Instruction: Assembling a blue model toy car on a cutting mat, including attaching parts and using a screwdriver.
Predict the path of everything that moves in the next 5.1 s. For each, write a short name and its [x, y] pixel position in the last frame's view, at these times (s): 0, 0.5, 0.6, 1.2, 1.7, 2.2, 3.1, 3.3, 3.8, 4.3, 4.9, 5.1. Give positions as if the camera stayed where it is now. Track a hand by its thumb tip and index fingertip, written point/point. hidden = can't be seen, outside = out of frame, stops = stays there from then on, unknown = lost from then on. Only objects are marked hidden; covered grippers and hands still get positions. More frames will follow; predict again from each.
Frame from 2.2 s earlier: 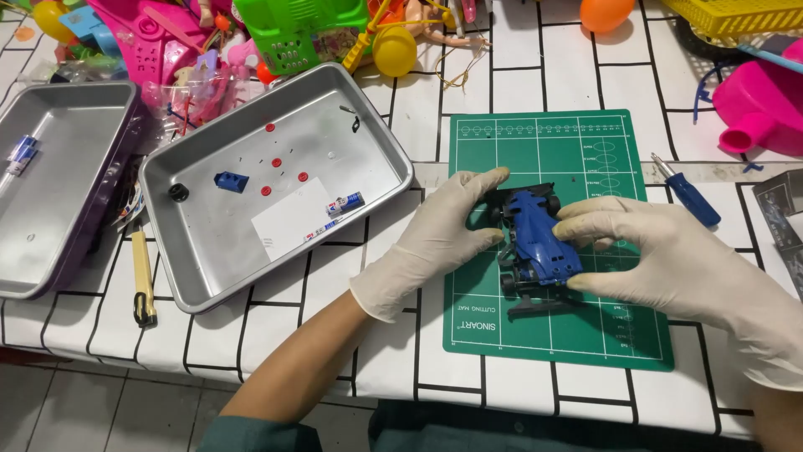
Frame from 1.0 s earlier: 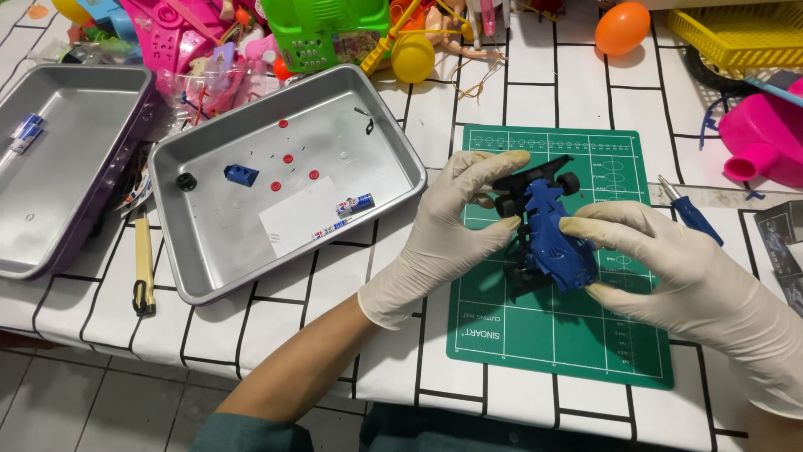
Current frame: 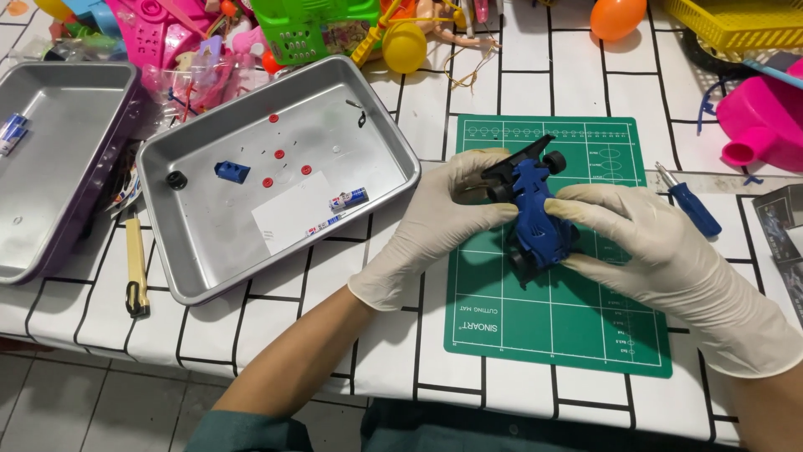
small blue plastic car part: [232, 172] [232, 172] [232, 172] [232, 172] [232, 172] [232, 172] [232, 172] [232, 172] [233, 170] [255, 142] [551, 208] [546, 220]
left hand: [519, 213]/[514, 166] [539, 234]/[528, 176] [538, 238]/[528, 177] [538, 234]/[531, 182] [539, 232]/[519, 187] [533, 232]/[504, 164] [531, 224]/[513, 177] [437, 156]/[438, 136] [235, 188]/[228, 155] [262, 153]/[261, 133] [528, 198]/[543, 200] [530, 211]/[536, 214]
right hand: [559, 254]/[552, 204] [558, 259]/[549, 201] [557, 262]/[546, 202] [560, 265]/[545, 204] [560, 267]/[545, 202] [556, 265]/[540, 203] [556, 260]/[536, 204] [556, 257]/[535, 204] [560, 259]/[540, 202] [586, 237]/[562, 192] [584, 234]/[595, 198] [560, 244]/[563, 225]

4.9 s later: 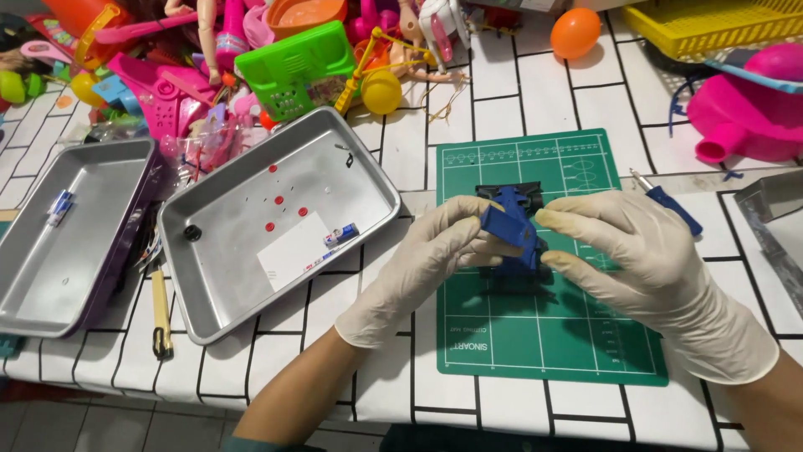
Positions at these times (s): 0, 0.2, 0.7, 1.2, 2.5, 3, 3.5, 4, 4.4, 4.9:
small blue plastic car part: [507, 227] [501, 239] [510, 240] [508, 241] [514, 259] [515, 263] stops
left hand: [478, 221]/[502, 219] [485, 232]/[500, 232] [488, 242]/[494, 246] [497, 251]/[499, 223] [504, 280]/[515, 263] stops
right hand: [543, 248]/[547, 213] [525, 259]/[522, 241] [541, 248]/[534, 239] [541, 247]/[531, 235] [541, 280]/[527, 266] [541, 283]/[527, 270] [541, 283]/[529, 271] [540, 281]/[527, 271] [540, 279]/[529, 269] [546, 271]/[529, 267]

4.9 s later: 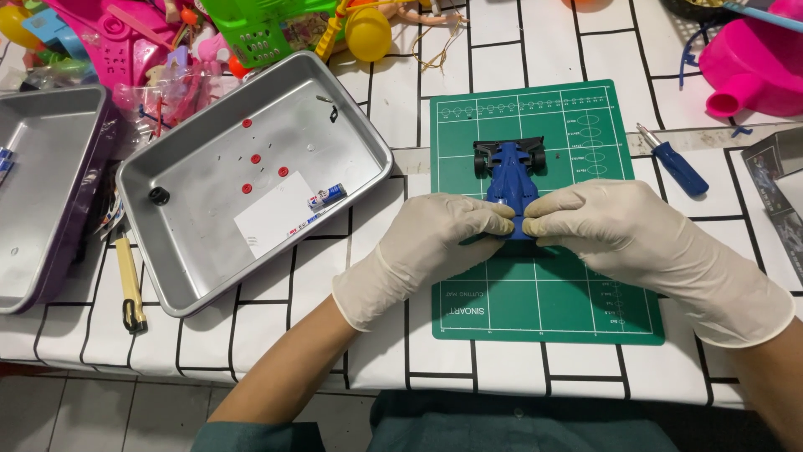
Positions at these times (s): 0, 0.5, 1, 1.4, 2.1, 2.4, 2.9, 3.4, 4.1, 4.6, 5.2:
left hand: [503, 242]/[509, 230] [501, 239]/[504, 227] [501, 237]/[504, 224] [499, 232]/[509, 219] [510, 239]/[520, 214] [507, 237]/[518, 215] [513, 223]/[510, 221] [511, 213]/[503, 217] stops
right hand: [545, 233]/[528, 230] [541, 232]/[529, 227] [554, 221]/[525, 224] [541, 230]/[524, 218] [536, 232]/[522, 212] [536, 230]/[524, 215] [526, 229]/[528, 217] [523, 218]/[531, 215] stops

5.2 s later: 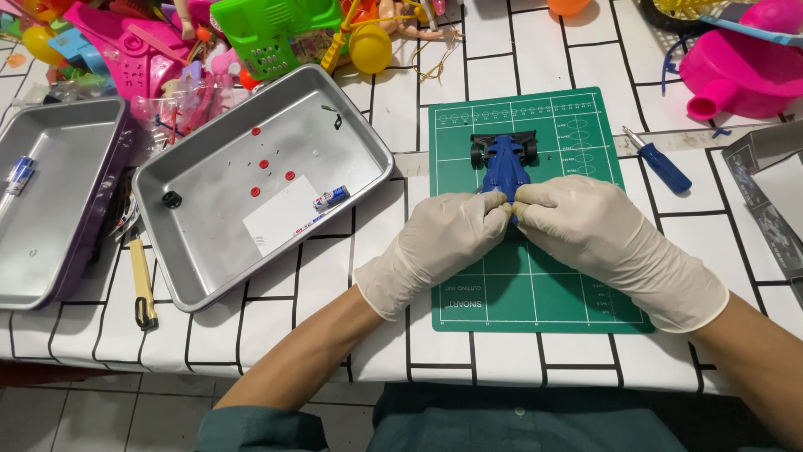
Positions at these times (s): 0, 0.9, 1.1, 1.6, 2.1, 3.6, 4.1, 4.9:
small blue plastic car part: [512, 218] [513, 213] [514, 209] [512, 202] stops
small red roller: [290, 176] [290, 176] [290, 176] [290, 176] [290, 176] [481, 214] [489, 230] [475, 229]
left hand: [502, 207]/[496, 213] [505, 218]/[502, 212] [497, 197]/[494, 210] [500, 225]/[499, 180] [454, 168]/[467, 160] [480, 217]/[482, 194] [483, 230]/[485, 201] [455, 220]/[472, 192]
right hand: [515, 210]/[527, 213] [517, 214]/[519, 206] [517, 214]/[522, 202] [532, 223]/[531, 186] [540, 200]/[534, 184] [522, 206]/[521, 188] [490, 233]/[491, 215] [470, 221]/[474, 220]

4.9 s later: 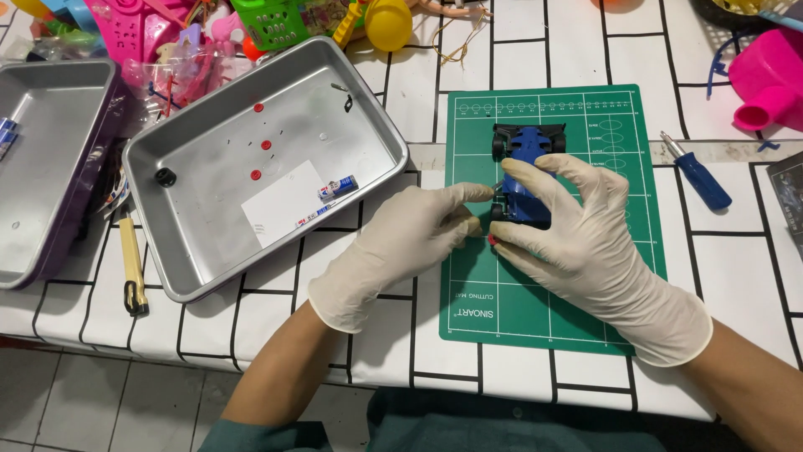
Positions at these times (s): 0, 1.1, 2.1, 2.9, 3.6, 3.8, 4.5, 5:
small red roller: [255, 175] [255, 175] hidden [530, 228] [573, 245] [569, 249] stops
left hand: [470, 225]/[490, 194] [430, 185]/[438, 164] [275, 148]/[277, 138] [522, 226]/[524, 197] [535, 266]/[548, 193] [525, 265]/[543, 183] [525, 261]/[543, 183] [533, 245]/[531, 164]
right hand: [488, 229]/[493, 228] [495, 240]/[509, 222] [558, 189]/[562, 190] [528, 222]/[530, 208] [575, 262]/[571, 240] [572, 265]/[568, 242] [568, 265]/[565, 245] [577, 270]/[585, 241]

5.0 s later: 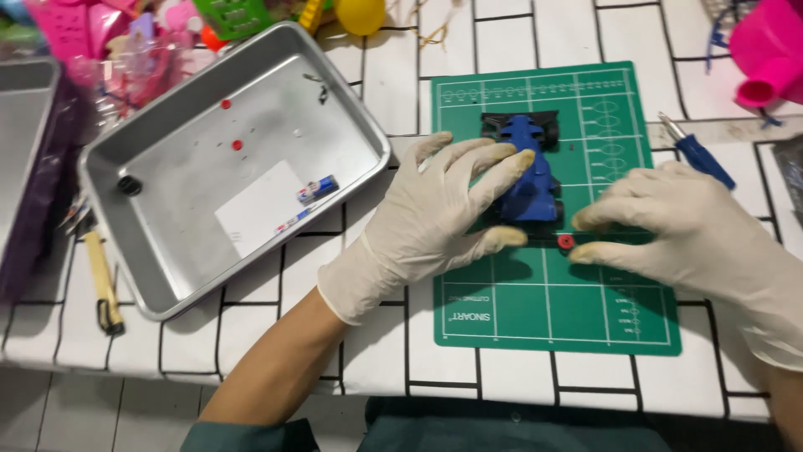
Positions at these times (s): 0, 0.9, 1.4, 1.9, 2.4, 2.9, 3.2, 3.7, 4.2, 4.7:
small red roller: [237, 144] [404, 126] [555, 109] [581, 149] [579, 151] [571, 100] [561, 110] stops
left hand: [531, 239]/[527, 153] [236, 126]/[236, 117] [546, 109]/[546, 81] [577, 145]/[575, 113] [581, 147]/[579, 117] [535, 105]/[546, 62] [528, 149]/[545, 105] [528, 151]/[538, 121] [528, 153]/[539, 120] [341, 14]/outside
right hand: [577, 261]/[585, 231] [603, 204]/[605, 177] [590, 129]/[602, 87] [570, 160]/[591, 127] [573, 152]/[589, 129] [560, 109]/[574, 84] [554, 119]/[563, 95] [554, 120]/[561, 97] [559, 127]/[560, 107] [582, 105]/[581, 90]

